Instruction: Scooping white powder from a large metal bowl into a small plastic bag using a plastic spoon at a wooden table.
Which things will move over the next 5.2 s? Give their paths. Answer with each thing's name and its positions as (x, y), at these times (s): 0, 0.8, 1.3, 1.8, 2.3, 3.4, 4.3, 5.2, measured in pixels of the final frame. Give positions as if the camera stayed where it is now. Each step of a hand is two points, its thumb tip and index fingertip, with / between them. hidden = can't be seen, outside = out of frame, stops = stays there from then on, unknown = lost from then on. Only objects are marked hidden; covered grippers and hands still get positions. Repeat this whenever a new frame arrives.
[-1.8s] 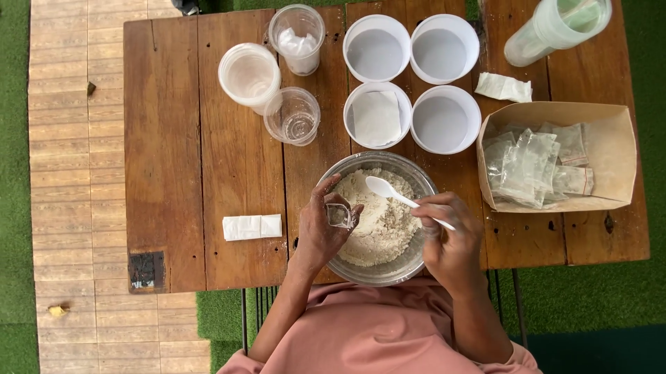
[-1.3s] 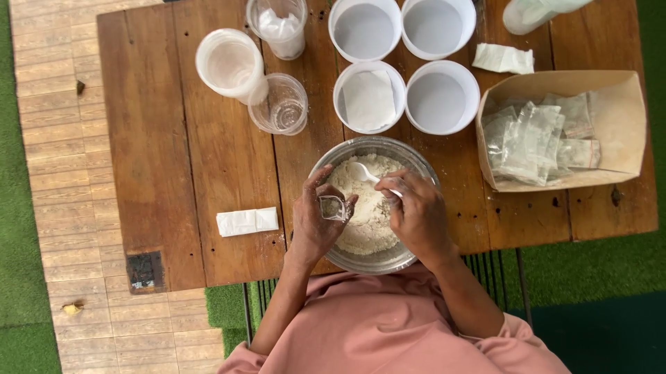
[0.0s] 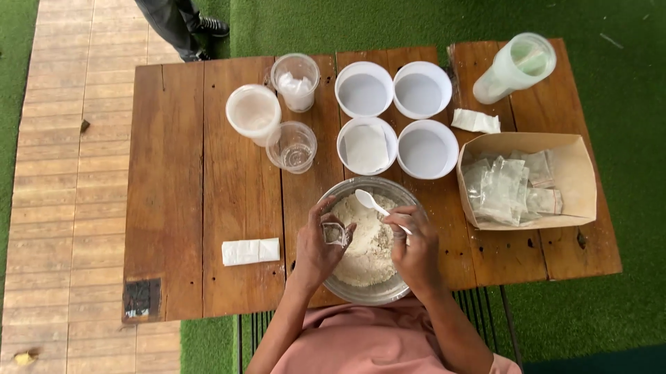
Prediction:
white plastic spoon: (381, 210) (400, 207) (369, 247) (379, 204) (380, 203) (386, 206) (395, 206) (382, 203)
right hand: (395, 219)/(386, 222) (435, 215)/(419, 218) (400, 264)/(389, 274) (390, 216)/(383, 220) (392, 209)/(383, 209) (409, 213)/(397, 214) (428, 216)/(415, 215) (396, 211)/(388, 211)

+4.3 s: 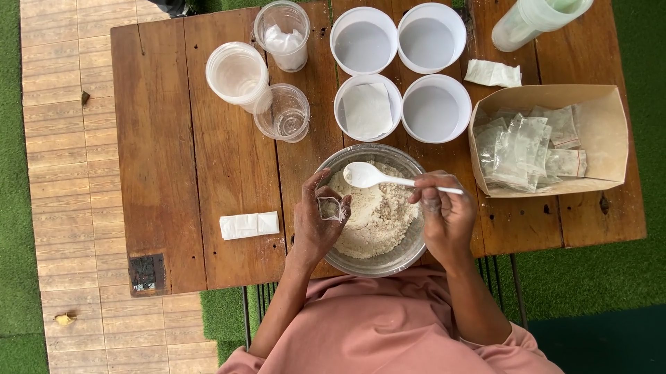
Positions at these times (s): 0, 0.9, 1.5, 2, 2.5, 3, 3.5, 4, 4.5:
white plastic spoon: (393, 180) (379, 176) (371, 177) (367, 181) (378, 177) (383, 202) (367, 229) (380, 183) (372, 186)
right hand: (429, 190)/(415, 189) (395, 184)/(387, 184) (388, 181)/(380, 182) (386, 185)/(377, 185) (409, 181)/(397, 182) (418, 215)/(407, 217) (392, 250)/(388, 257) (396, 192)/(386, 193) (392, 186)/(381, 190)

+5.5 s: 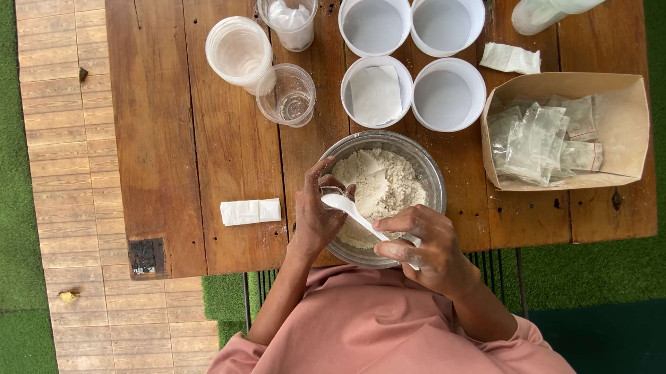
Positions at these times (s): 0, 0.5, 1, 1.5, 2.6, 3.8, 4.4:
white plastic spoon: (362, 220) (389, 174) (388, 169) (388, 204) (385, 170) (392, 173) (392, 166)
right hand: (395, 247)/(375, 253) (408, 180)/(395, 183) (411, 171)/(400, 173) (423, 220)/(408, 221) (406, 175)/(396, 176) (411, 184)/(399, 186) (415, 171)/(404, 173)

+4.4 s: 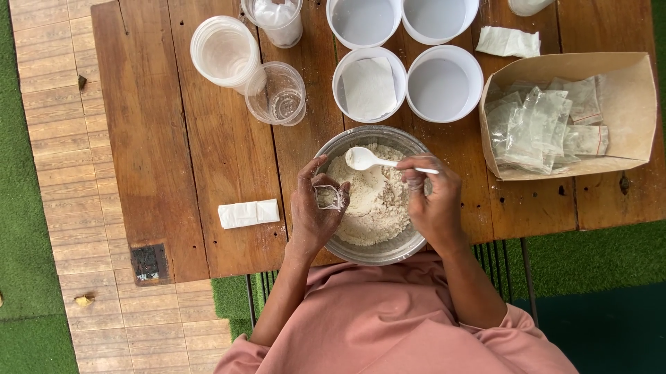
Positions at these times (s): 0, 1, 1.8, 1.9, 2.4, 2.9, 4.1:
white plastic spoon: (386, 163) (394, 172) (392, 165) (395, 172) (370, 218) (380, 178) (356, 223)
right hand: (409, 167)/(399, 169) (417, 181)/(402, 183) (421, 171)/(409, 174) (429, 183)/(414, 183) (410, 239)/(390, 250) (396, 183)/(385, 186) (387, 247)/(369, 257)

